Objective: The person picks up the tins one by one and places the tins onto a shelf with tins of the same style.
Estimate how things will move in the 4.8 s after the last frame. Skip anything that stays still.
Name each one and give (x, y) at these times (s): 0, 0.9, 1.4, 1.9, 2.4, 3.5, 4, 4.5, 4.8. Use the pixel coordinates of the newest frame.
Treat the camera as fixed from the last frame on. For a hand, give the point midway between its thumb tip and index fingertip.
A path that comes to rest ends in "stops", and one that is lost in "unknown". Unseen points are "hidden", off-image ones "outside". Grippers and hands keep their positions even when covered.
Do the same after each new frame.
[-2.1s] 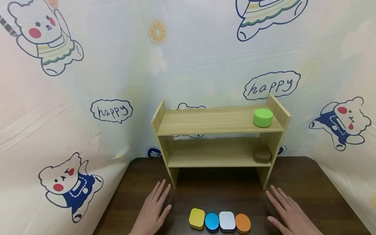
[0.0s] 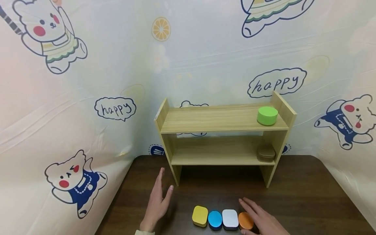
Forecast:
orange round tin: (246, 221) (246, 221) (246, 221) (245, 221) (246, 221) (249, 217) (247, 202) (246, 188) (242, 182)
left hand: (162, 176) (161, 168) (162, 162) (164, 157) stops
right hand: (233, 214) (231, 221) (234, 219) (235, 221) (235, 222) (240, 221) (236, 204) (237, 190) (234, 183)

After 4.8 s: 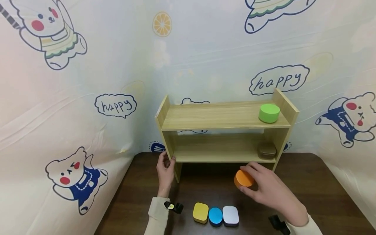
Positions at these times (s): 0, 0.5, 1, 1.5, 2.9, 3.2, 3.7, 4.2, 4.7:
orange round tin: (243, 180) (241, 172) (239, 166) (235, 160) (221, 128) (219, 121) (223, 115) stops
right hand: (235, 181) (232, 174) (230, 170) (226, 163) (211, 130) (210, 122) (213, 114) stops

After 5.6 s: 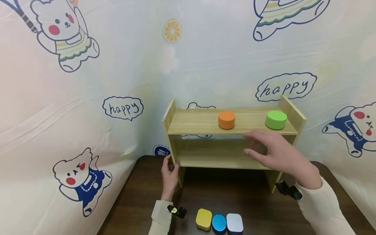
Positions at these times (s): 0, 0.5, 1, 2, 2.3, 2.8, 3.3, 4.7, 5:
right hand: (238, 146) (231, 173) (216, 202) (211, 223) (209, 226) (210, 227) (209, 227) (210, 222) (210, 220)

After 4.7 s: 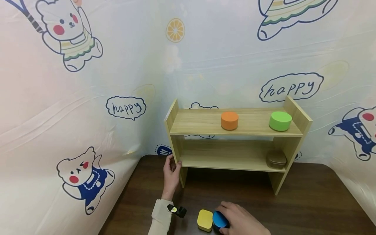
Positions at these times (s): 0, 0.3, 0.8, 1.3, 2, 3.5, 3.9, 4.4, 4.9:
blue round tin: (220, 221) (221, 219) (221, 216) (220, 211) (216, 206) (209, 190) (209, 183) (206, 177) (203, 169)
right hand: (211, 223) (211, 222) (210, 219) (210, 214) (207, 208) (201, 191) (200, 185) (198, 179) (194, 170)

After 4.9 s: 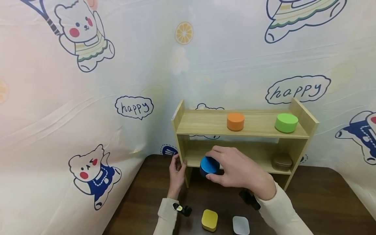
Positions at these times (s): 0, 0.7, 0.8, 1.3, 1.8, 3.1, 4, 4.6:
blue round tin: (210, 167) (209, 156) (208, 154) (204, 148) (200, 140) (194, 118) stops
right hand: (201, 169) (200, 157) (200, 155) (194, 150) (191, 141) (184, 118) (188, 118) (184, 113)

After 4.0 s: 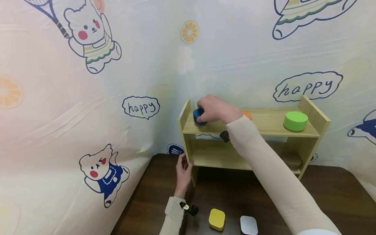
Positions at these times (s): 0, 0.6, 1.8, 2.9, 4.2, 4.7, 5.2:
silver-white square tin: (249, 226) (249, 226) (249, 226) (249, 226) (249, 222) (246, 213) (241, 198)
right hand: (195, 117) (191, 113) (214, 178) (237, 221) (239, 224) (239, 218) (233, 202)

